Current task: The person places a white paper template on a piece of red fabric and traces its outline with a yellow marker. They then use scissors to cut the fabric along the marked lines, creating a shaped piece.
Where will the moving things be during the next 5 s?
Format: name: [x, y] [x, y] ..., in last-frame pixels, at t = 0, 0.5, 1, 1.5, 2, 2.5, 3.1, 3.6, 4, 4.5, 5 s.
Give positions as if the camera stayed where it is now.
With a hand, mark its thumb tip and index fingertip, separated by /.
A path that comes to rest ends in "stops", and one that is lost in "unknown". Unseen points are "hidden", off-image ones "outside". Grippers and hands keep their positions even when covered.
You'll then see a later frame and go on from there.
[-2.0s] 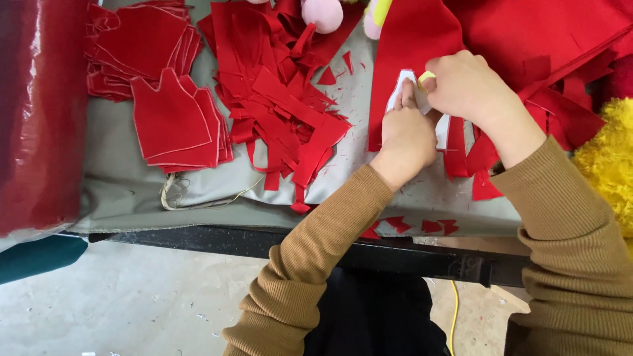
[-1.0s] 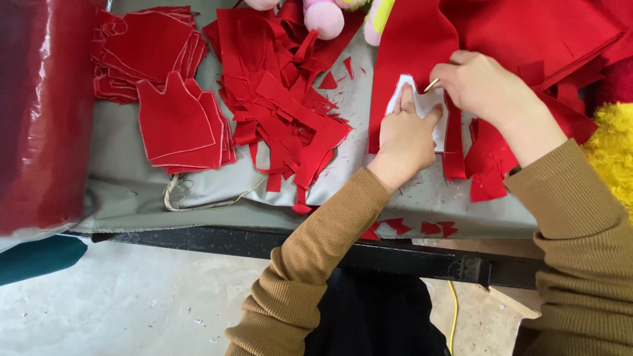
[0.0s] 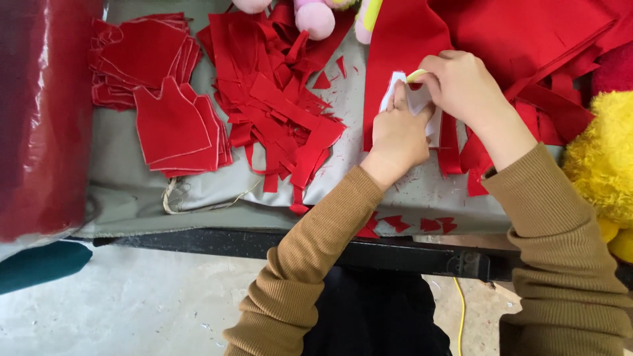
white paper template: [411, 105] [411, 105] [411, 105] [411, 105] [411, 105] [349, 65] [312, 78] stops
yellow marking chalk: [416, 75] [433, 69] [431, 70] [441, 70] [514, 58] [504, 86] stops
small black scissors: hidden hidden hidden hidden hidden [517, 118] [527, 123] [591, 102] [503, 121] [425, 143] [427, 141]
red fabric piece with traced outline: [405, 114] [405, 114] [405, 114] [405, 114] [405, 114] [405, 114] [405, 114] [419, 115] [416, 97] [386, 73] [394, 83]
large red fabric sheet: [425, 30] [425, 30] [425, 30] [425, 30] [425, 30] [425, 30] [425, 30] [428, 28] [440, 27] [427, 14] [433, 18]
left hand: [428, 140]/[434, 101] [427, 139]/[431, 104] [426, 140]/[431, 105] [423, 141]/[431, 102] [427, 141]/[425, 95] [348, 87]/[330, 37] [382, 100]/[348, 82] [412, 127]/[415, 123] [416, 101]/[419, 95] [402, 68]/[372, 53] [425, 82]/[388, 55]
right hand: [428, 72]/[426, 76] [442, 64]/[437, 70] [441, 63]/[440, 71] [464, 65]/[461, 74] [517, 62]/[520, 59] [514, 127]/[529, 120] [521, 137]/[536, 122] [570, 120]/[596, 108] [492, 137]/[467, 143] [427, 148]/[406, 149] [430, 141]/[416, 143]

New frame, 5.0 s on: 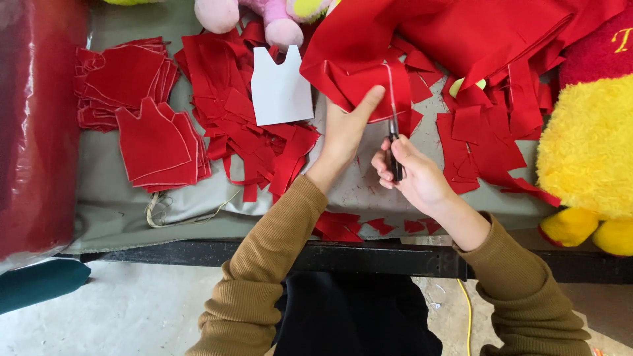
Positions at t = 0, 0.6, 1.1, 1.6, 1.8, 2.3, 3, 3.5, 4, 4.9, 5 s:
small black scissors: [395, 143] [428, 122] [436, 106] [445, 105] [438, 100] [441, 102] [437, 105] [452, 100] [477, 106] [506, 98] [513, 102]
red fabric piece with traced outline: [364, 89] [385, 107] [388, 114] [404, 121] [405, 123] [409, 127] [410, 127] [410, 130] [405, 136] [441, 131] [439, 127]
large red fabric sheet: [391, 25] [408, 35] [441, 30] [446, 27] [447, 29] [445, 33] stops
left hand: [383, 87]/[350, 63] [410, 112]/[398, 112] [388, 89]/[382, 42] [428, 86]/[428, 88] [427, 80]/[426, 85] [438, 92]/[432, 93] [435, 95]/[430, 93] [433, 99]/[430, 96] [422, 101]/[439, 96] [436, 116]/[389, 150] [432, 134]/[381, 169]
right hand: [396, 143]/[384, 146] [430, 119]/[422, 126] [434, 118]/[437, 127] [446, 113]/[434, 117] [436, 112]/[425, 109] [440, 110]/[426, 106] [436, 115]/[426, 113] [450, 108]/[439, 115] [460, 102]/[437, 107] [481, 96]/[479, 111] [490, 93]/[484, 110]

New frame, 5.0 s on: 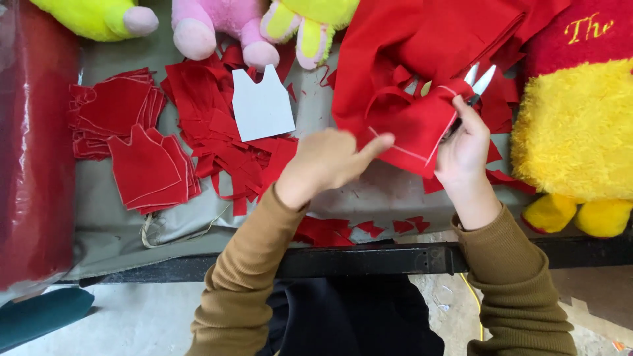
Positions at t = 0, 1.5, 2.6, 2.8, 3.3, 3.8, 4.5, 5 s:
small black scissors: [471, 97] [391, 136] [380, 147] [376, 147] stops
red fabric piece with traced outline: [413, 127] [329, 157] [329, 164] [333, 170] stops
large red fabric sheet: [401, 42] [353, 52] [350, 57] [350, 58] [350, 60] stops
left hand: [394, 132]/[356, 170] [316, 122]/[311, 109] [336, 131]/[330, 116] [344, 144]/[332, 121] stops
right hand: [449, 90]/[446, 106] [393, 135]/[388, 149] [379, 136]/[381, 163] [376, 136]/[378, 163] [374, 137]/[378, 162] [375, 139]/[383, 164] [379, 139]/[388, 162] [379, 139]/[388, 162]

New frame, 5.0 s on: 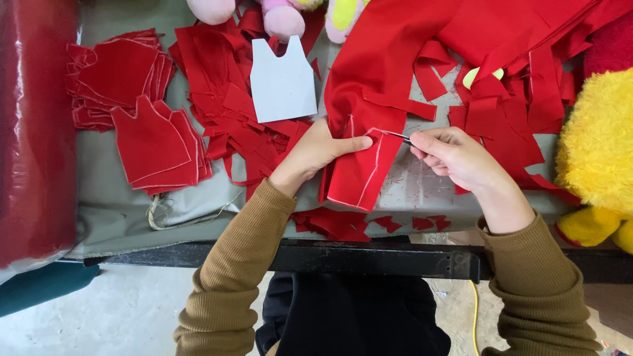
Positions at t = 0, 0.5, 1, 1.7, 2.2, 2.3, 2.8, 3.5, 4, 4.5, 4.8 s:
small black scissors: [407, 139] [406, 140] [397, 138] [396, 139] [396, 139] [396, 139] [423, 141] [398, 146] [398, 144] [394, 141] [393, 143]
left hand: [381, 143]/[362, 113] [382, 143]/[362, 113] [384, 143]/[364, 111] [384, 143]/[365, 111] [387, 144]/[367, 111] [387, 144]/[367, 112] [374, 140]/[368, 123] [385, 145]/[369, 117] [368, 146]/[356, 130] stops
right hand: [412, 134]/[420, 159] [412, 134]/[419, 160] [402, 133]/[405, 159] [399, 132]/[410, 159] [398, 133]/[411, 160] [399, 133]/[409, 160] [431, 142]/[413, 160] [405, 146]/[409, 162] [409, 144]/[400, 155] [402, 138]/[396, 152] [400, 138]/[403, 156]

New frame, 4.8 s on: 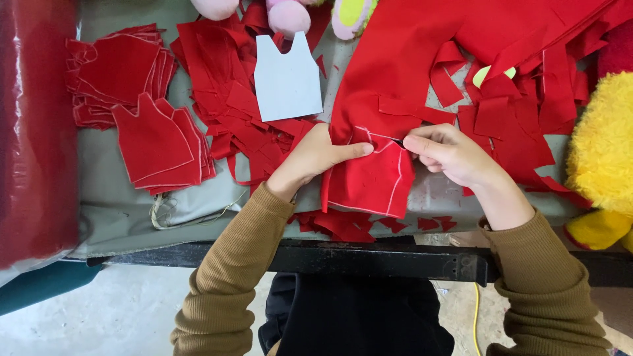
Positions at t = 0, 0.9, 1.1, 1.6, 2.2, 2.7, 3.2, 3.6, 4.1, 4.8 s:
small black scissors: [401, 143] [393, 140] [387, 139] [384, 137] [384, 138] [375, 136] [369, 134] [367, 133] [367, 134] [376, 128]
left hand: [379, 148]/[364, 133] [382, 143]/[366, 132] [382, 143]/[368, 133] [381, 142]/[368, 134] [382, 146]/[369, 136] [386, 147]/[375, 137] [384, 147]/[375, 136] [385, 154]/[380, 139] [387, 157]/[386, 132] [377, 141]/[379, 141]
right hand: [408, 139]/[410, 157] [402, 139]/[409, 158] [392, 139]/[399, 158] [387, 139]/[392, 155] [387, 138]/[391, 152] [376, 133]/[379, 150] [373, 131]/[377, 148] [367, 132]/[372, 152] [374, 132]/[384, 150] [381, 128]/[397, 146]

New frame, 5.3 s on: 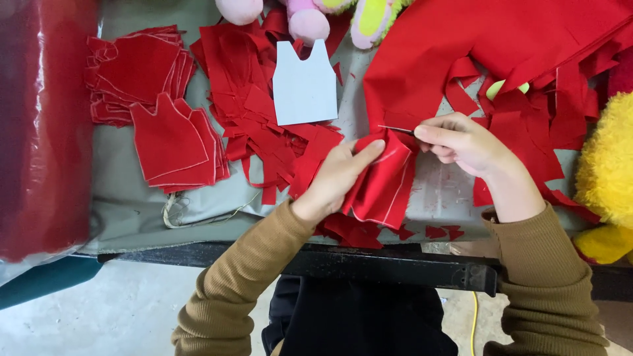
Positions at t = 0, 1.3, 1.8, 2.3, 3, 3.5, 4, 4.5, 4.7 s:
small black scissors: [410, 132] [401, 142] [450, 119] [500, 100] [477, 112] [492, 99] [513, 82] [481, 95] [419, 133]
red fabric piece with traced outline: [381, 181] [394, 189] [394, 162] [412, 153] [408, 149] [425, 144] [416, 122] [385, 132] [342, 109]
left hand: [385, 143]/[385, 151] [398, 168]/[399, 171] [362, 125]/[378, 130] [356, 127]/[370, 116] [365, 135]/[335, 81] [424, 201]/[434, 159] [346, 137]/[392, 124] [391, 149]/[381, 145] [352, 126]/[352, 131]
right hand: [418, 131]/[422, 151] [407, 136]/[416, 154] [448, 139]/[454, 139] [455, 135]/[467, 107] [445, 134]/[468, 133] [458, 124]/[466, 126] [478, 104]/[492, 108] [468, 107]/[459, 119] [431, 129]/[416, 147]

